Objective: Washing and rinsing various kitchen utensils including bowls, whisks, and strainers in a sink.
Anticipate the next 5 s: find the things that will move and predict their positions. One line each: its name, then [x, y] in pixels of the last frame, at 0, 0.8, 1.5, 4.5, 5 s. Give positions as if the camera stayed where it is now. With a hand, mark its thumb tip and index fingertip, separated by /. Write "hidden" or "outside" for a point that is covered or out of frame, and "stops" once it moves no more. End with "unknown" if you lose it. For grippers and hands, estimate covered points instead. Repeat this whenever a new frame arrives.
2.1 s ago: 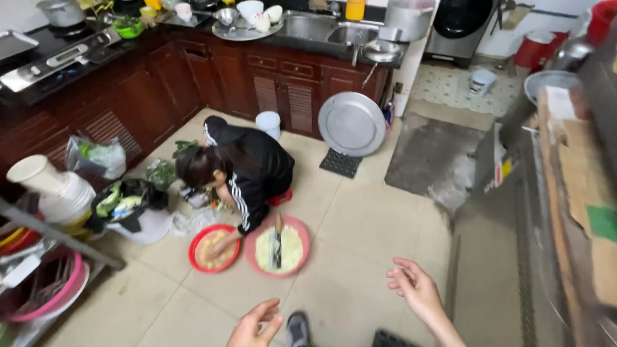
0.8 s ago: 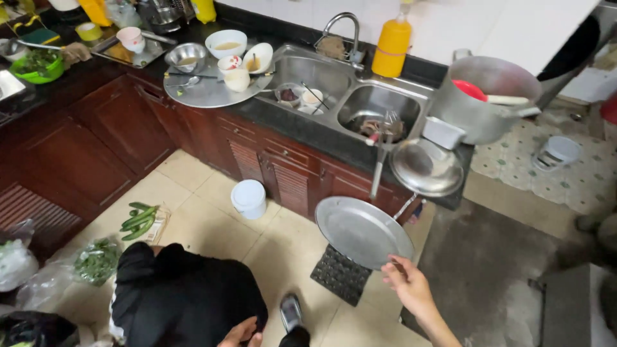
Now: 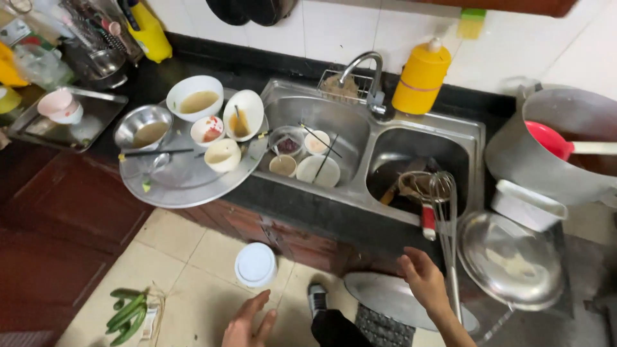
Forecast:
small rectangular metal loaf tin: [527, 206] [527, 206] [527, 206] [513, 197] [504, 197]
left hand: [273, 309]/[268, 291] outside outside unknown
right hand: [405, 258]/[405, 251] outside outside [508, 205]/[539, 201] [499, 210]/[525, 205]

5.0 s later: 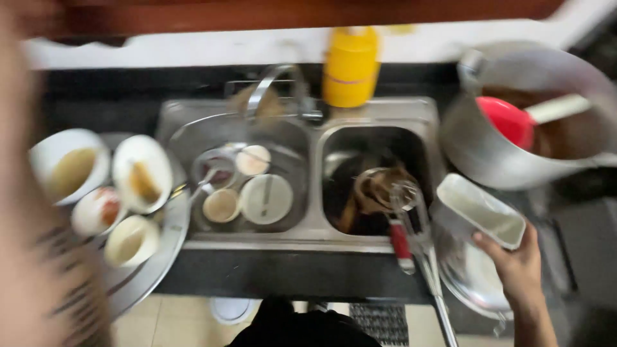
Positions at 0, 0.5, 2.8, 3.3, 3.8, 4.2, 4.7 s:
small rectangular metal loaf tin: [479, 214] [272, 233] [75, 275] stops
round steel pan with wire handle: [474, 272] hidden [513, 257] [373, 289] [201, 329] outside outside
left hand: [4, 0]/[56, 8] [219, 244]/[223, 227] [198, 305]/[197, 292] [221, 344]/[220, 328] outside outside outside
right hand: [478, 235]/[502, 217] [281, 261]/[283, 204] [565, 299]/[569, 320] unknown

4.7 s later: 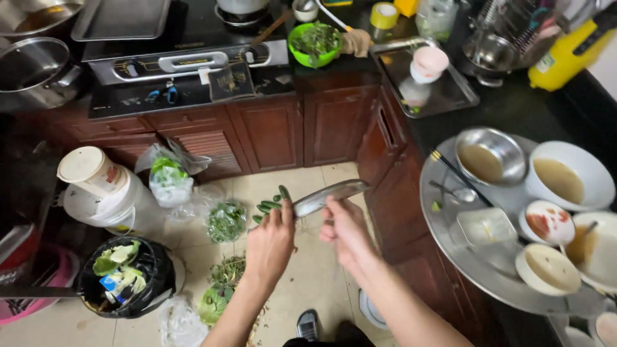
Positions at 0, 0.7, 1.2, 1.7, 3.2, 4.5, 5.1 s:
round steel pan with wire handle: [326, 198] [310, 8] outside outside hidden hidden hidden
left hand: [281, 224]/[285, 203] [272, 26]/[267, 29] outside outside [468, 12]/[472, 10] [463, 57]/[466, 53] [537, 206]/[552, 210]
right hand: [329, 201]/[325, 203] [377, 84]/[363, 89] [415, 67]/[403, 70] [408, 30]/[399, 35] [447, 38]/[437, 47] [467, 237]/[460, 232] outside

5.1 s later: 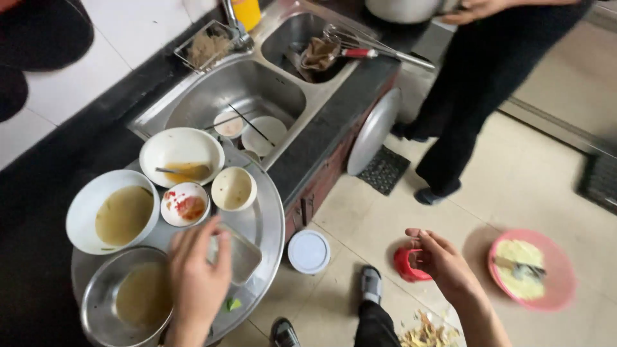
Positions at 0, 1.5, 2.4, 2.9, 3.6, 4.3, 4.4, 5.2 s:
brown cloth: [319, 53] [319, 53] [317, 47] [294, 12] [258, 53] [255, 68] [253, 66] [258, 47]
left hand: [225, 233]/[220, 219] [305, 100]/[291, 92] [328, 129]/[312, 130] [309, 92]/[297, 94] [261, 52]/[262, 59] [238, 63]/[230, 74] [240, 56]/[234, 70] [246, 23]/[244, 40]
right hand: [421, 231]/[407, 232] [358, 53]/[358, 48] [325, 69]/[323, 68] [304, 7]/[303, 10] [257, 54]/[261, 64] [263, 49]/[264, 54] [262, 50]/[263, 55] [245, 44]/[240, 43]

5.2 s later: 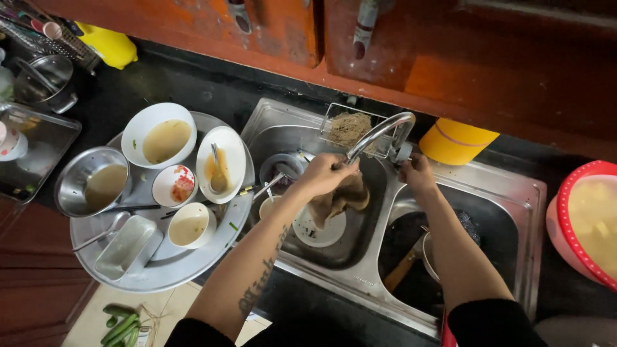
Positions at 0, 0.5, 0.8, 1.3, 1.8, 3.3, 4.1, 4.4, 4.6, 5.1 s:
brown cloth: [340, 196] [332, 199] [328, 198] [328, 201] [317, 192] [324, 179] [315, 179] [301, 169] [295, 167] [297, 163]
left hand: [359, 170]/[351, 173] [358, 165]/[346, 180] [337, 162]/[340, 159] [330, 155]/[326, 169] [323, 171]/[320, 172] [311, 140]/[311, 146] [323, 148]/[315, 154] [300, 132]/[294, 147] [285, 129]/[277, 143] [274, 124]/[270, 136]
right hand: [406, 161]/[409, 154] [371, 180]/[375, 159] [343, 174]/[343, 179] [337, 182]/[347, 188] [342, 166]/[343, 176] [355, 156]/[356, 163] [330, 174]/[338, 178] [343, 169]/[344, 177] [340, 169]/[341, 172] [349, 156]/[350, 164]

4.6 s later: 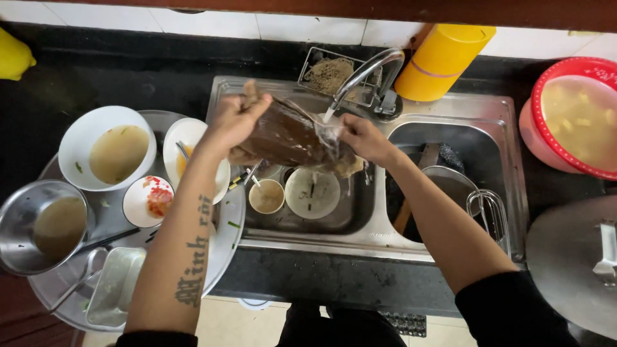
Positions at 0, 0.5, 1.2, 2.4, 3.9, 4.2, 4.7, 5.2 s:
brown cloth: [294, 138] [290, 134] [333, 162] [326, 138] [320, 152] [323, 139] [325, 142] [316, 149]
left hand: [274, 99]/[265, 118] [257, 97]/[251, 113] [325, 133]/[317, 137] [335, 130]/[322, 122] [326, 149]/[327, 146] [338, 139]/[326, 130] [338, 143]/[332, 139] [332, 130]/[322, 136]
right hand: [335, 129]/[336, 133] [337, 114]/[339, 123] [337, 131]/[334, 133] [334, 130]/[314, 139] [323, 129]/[314, 136] [328, 119]/[319, 124] [345, 121]/[333, 126] [329, 115]/[325, 116]

